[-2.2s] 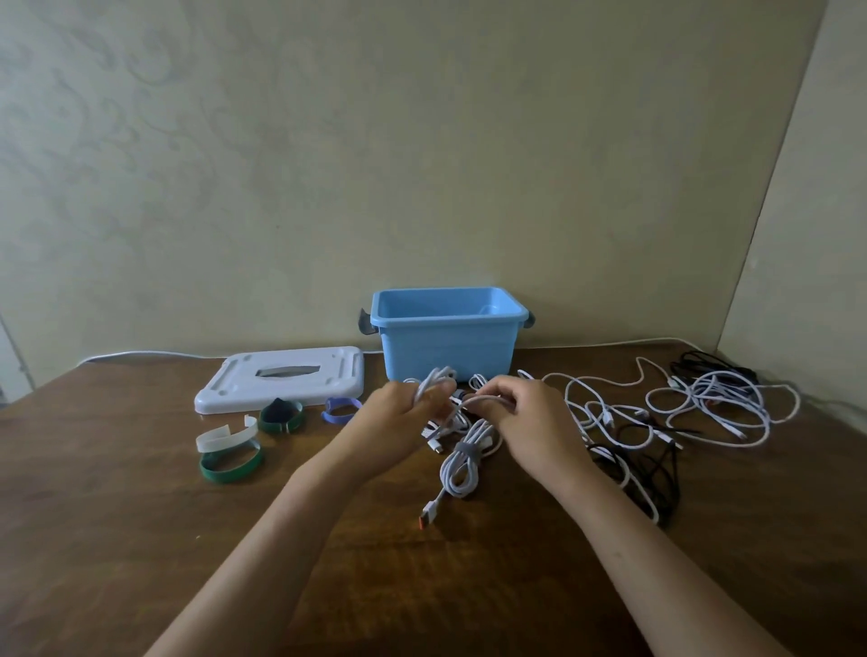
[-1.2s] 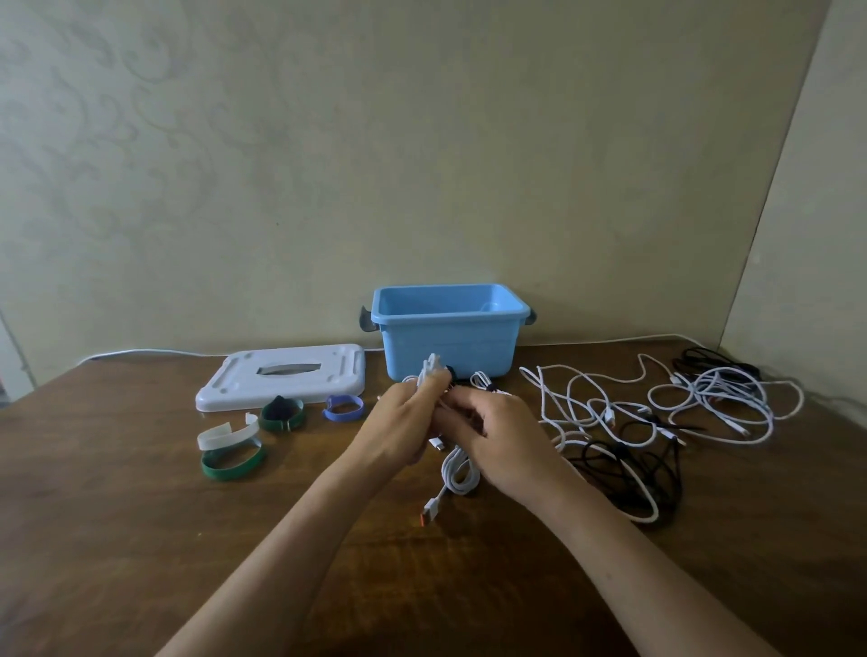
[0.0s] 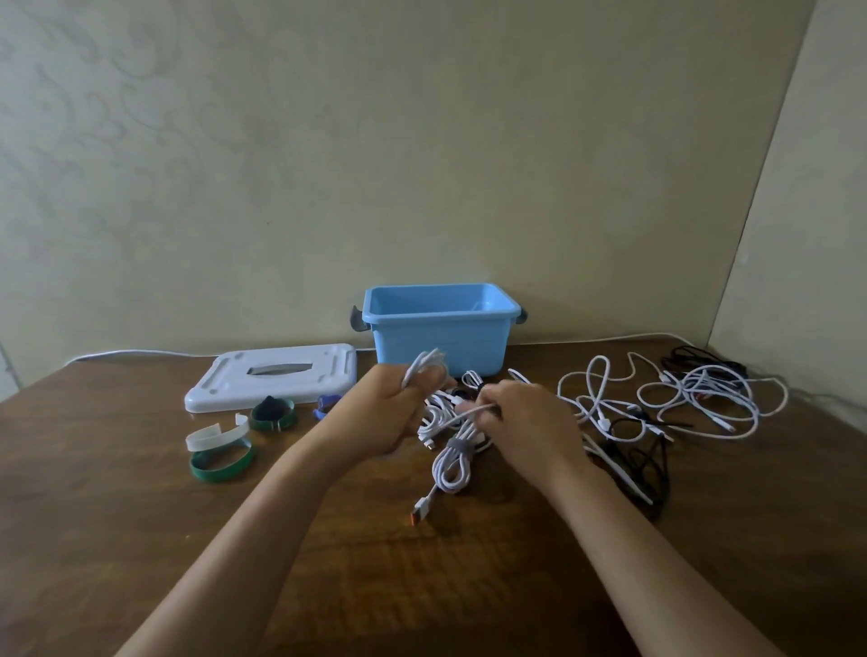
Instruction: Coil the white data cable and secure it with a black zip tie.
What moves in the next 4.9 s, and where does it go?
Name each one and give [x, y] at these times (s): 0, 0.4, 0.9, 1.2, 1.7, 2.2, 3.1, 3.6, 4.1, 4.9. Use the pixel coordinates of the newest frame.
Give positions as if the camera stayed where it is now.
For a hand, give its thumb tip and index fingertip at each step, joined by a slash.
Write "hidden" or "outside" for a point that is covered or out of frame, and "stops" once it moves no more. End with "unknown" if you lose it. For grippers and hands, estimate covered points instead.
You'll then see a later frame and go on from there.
white data cable: [424, 377] [452, 420] [394, 372] [401, 369] [406, 380] [376, 358] [436, 380] [461, 409] [415, 376] [425, 381]
left hand: [439, 361]/[445, 404] [476, 419]/[462, 467] [409, 353]/[409, 396] [416, 353]/[413, 396] [441, 369]/[432, 406] [385, 348]/[402, 376] [449, 363]/[445, 410] [488, 412]/[467, 444] [421, 376]/[414, 399] [451, 384]/[440, 395]
right hand: [463, 397]/[487, 423] [491, 360]/[490, 401] [443, 392]/[433, 419] [438, 384]/[427, 409] [425, 398]/[410, 404] [398, 449]/[395, 466] [463, 377]/[463, 407] [474, 366]/[467, 389] [459, 380]/[454, 376] [447, 373]/[439, 380]

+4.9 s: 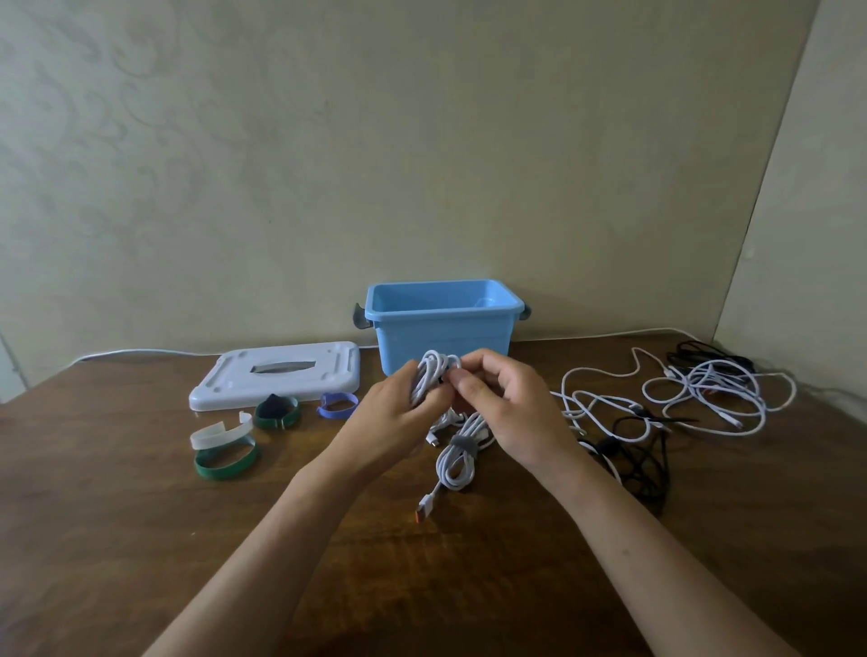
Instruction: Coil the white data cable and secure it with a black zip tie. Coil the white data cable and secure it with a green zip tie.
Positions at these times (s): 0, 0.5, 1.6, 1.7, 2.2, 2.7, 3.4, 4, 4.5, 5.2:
white data cable: [428, 378] [434, 386] [450, 413] [449, 411] [444, 418] [400, 436] [207, 375] [203, 390] [235, 377] [260, 385]
black cable tie strap: [275, 404] [275, 404] [275, 404] [275, 404] [275, 404] [275, 404] [275, 404] [272, 403] [298, 403] [313, 390]
left hand: [455, 380]/[444, 392] [452, 401]/[440, 400] [464, 434]/[464, 428] [458, 425]/[455, 431] [469, 425]/[452, 448] [408, 439]/[394, 450] [214, 377]/[212, 412] [199, 392]/[208, 420] [234, 382]/[247, 410] [263, 389]/[258, 420]
right hand: [451, 370]/[442, 377] [449, 381]/[441, 392] [457, 366]/[467, 392] [466, 364]/[476, 402] [457, 376]/[470, 414] [402, 393]/[404, 422] [321, 389]/[312, 381] [273, 399]/[269, 401] [292, 396]/[292, 393] [320, 381]/[318, 381]

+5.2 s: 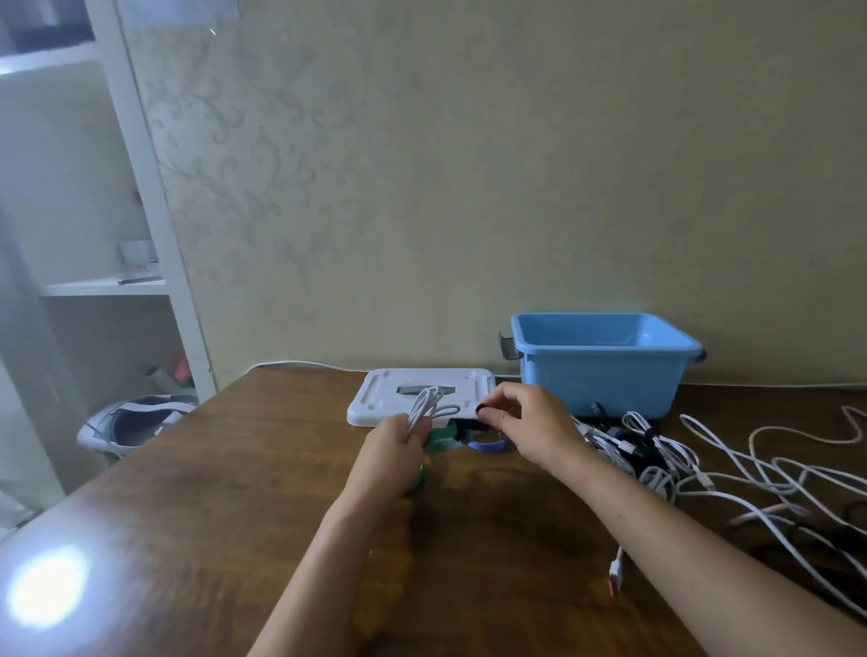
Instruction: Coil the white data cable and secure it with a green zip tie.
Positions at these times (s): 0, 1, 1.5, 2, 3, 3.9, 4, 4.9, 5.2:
white data cable: [423, 410] [477, 392] [586, 425] [590, 429] [587, 436] [587, 456] [589, 458] [599, 478] [606, 485]
black cable tie strap: [473, 421] [627, 440] [669, 438] [651, 458] [662, 465] [648, 467] [651, 468] stops
green cable tie strap: [442, 439] [596, 525] stops
left hand: [425, 414]/[420, 445] [481, 395]/[475, 417] [596, 433]/[587, 457] [603, 435]/[590, 466] [621, 466]/[592, 466] [591, 464]/[578, 469] [585, 470]/[572, 467] [631, 507]/[600, 499] [648, 513]/[609, 509]
right hand: [479, 413]/[477, 412] [624, 444]/[636, 429] [682, 423]/[643, 435] [654, 440]/[628, 453] [619, 457]/[617, 463] [625, 463]/[616, 462] [626, 470]/[621, 472] [620, 480]/[630, 477] [619, 479]/[627, 478]

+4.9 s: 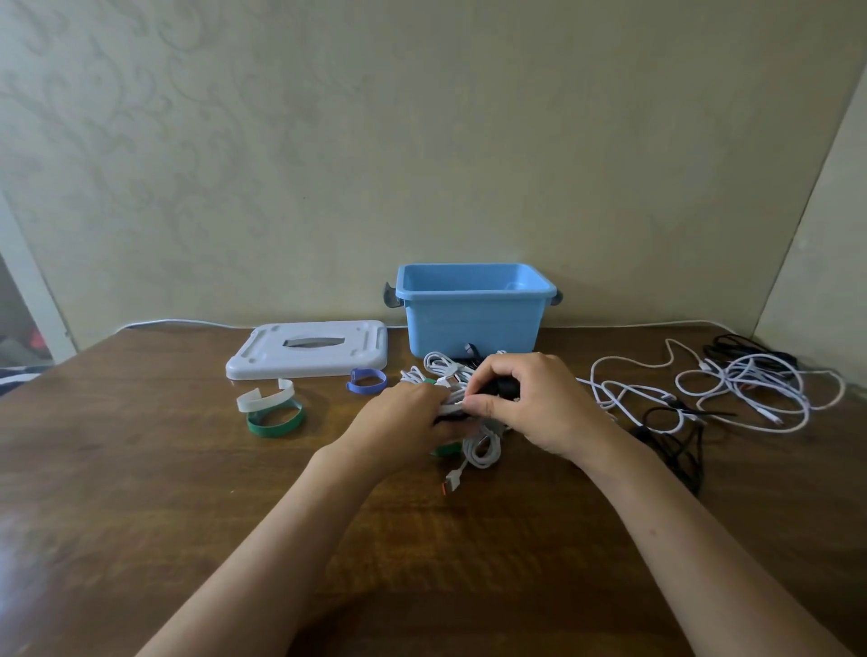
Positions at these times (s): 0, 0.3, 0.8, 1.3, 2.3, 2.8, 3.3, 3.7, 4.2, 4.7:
black cable tie strap: [490, 393] [493, 390] [486, 383] [482, 388] [491, 386] [476, 390] [473, 391] [474, 380] [472, 389] [468, 388]
left hand: [476, 425]/[453, 422] [486, 428]/[456, 429] [472, 409]/[454, 411] [457, 395]/[432, 408] [451, 398]/[425, 404] [452, 409]/[454, 394] [451, 408]/[443, 391] [451, 404]/[443, 394] [444, 376]/[448, 397] [431, 375]/[439, 376]
right hand: [460, 401]/[466, 396] [462, 401]/[466, 398] [467, 384]/[473, 334] [490, 392]/[481, 372] [501, 376]/[494, 366] [467, 379]/[457, 352] [464, 378]/[455, 355] [469, 366]/[478, 326] [468, 376]/[463, 364] [464, 378]/[462, 365]

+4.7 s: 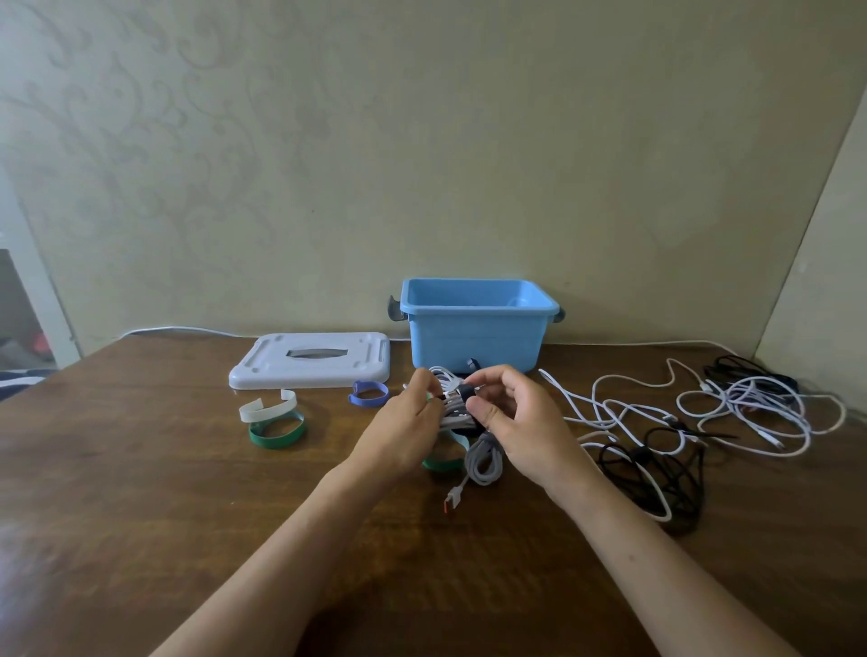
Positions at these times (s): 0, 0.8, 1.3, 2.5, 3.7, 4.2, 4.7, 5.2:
white data cable: [455, 415] [465, 414] [476, 419] [466, 421] [458, 419] [466, 420] [468, 420] [472, 408]
black cable tie strap: [470, 404] [484, 401] [496, 402] [488, 416] [480, 411] [485, 417] [486, 418] [487, 409]
left hand: [434, 390]/[442, 391] [478, 416]/[461, 402] [491, 430]/[482, 425] [486, 432]/[474, 413] [471, 417]/[470, 423] [479, 425]/[473, 422] [486, 418]/[471, 412] [475, 401]/[457, 403]
right hand: [466, 395]/[466, 381] [480, 383]/[486, 379] [491, 375]/[497, 370] [478, 399]/[470, 390] [473, 407]/[470, 380] [473, 401]/[479, 376] [474, 395]/[475, 380] [474, 387]/[467, 399]

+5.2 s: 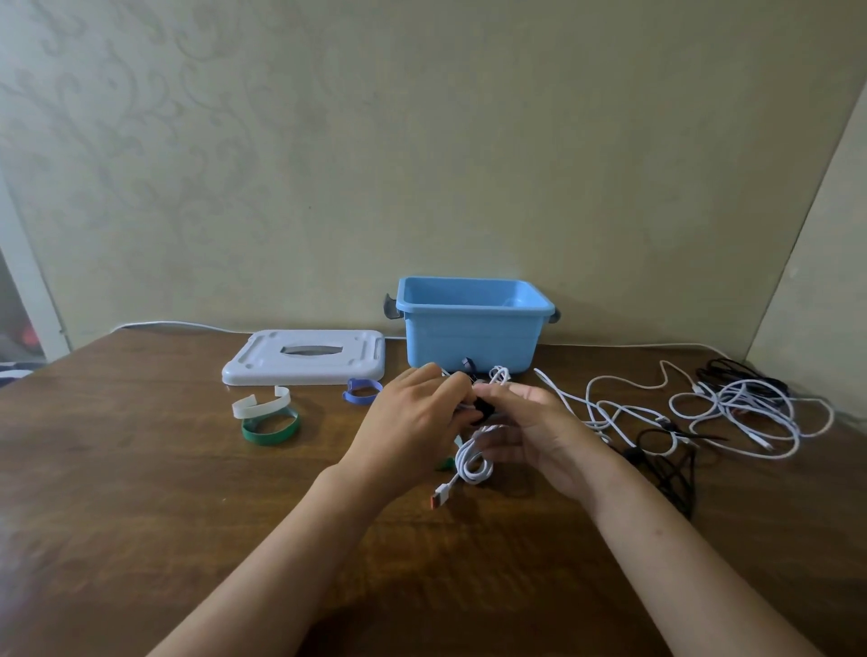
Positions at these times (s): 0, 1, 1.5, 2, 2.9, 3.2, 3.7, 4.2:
white data cable: [467, 406] [453, 376] [380, 391] [415, 444] [411, 461] stops
black cable tie strap: [482, 408] [452, 376] [382, 375] [401, 412] hidden hidden hidden hidden
green cable tie strap: [447, 463] [447, 463] [429, 446] [454, 389] [446, 377] [439, 369] [450, 374] [442, 376]
white data cable: [603, 420] [603, 420] [603, 420] [603, 420] [603, 420] [603, 420] [602, 398] [626, 325]
left hand: [470, 400]/[453, 402] [452, 384]/[451, 372] [398, 379]/[379, 363] [422, 413]/[401, 390] [428, 378]/[442, 385] [426, 369]/[443, 375] [447, 377]/[460, 386] [459, 371]/[449, 319]
right hand: [470, 386]/[463, 398] [468, 383]/[472, 352] [425, 451]/[433, 433] [462, 394]/[463, 392] [524, 388]/[520, 388] [582, 472]/[572, 426] [575, 393]/[572, 414] [555, 240]/[537, 268]

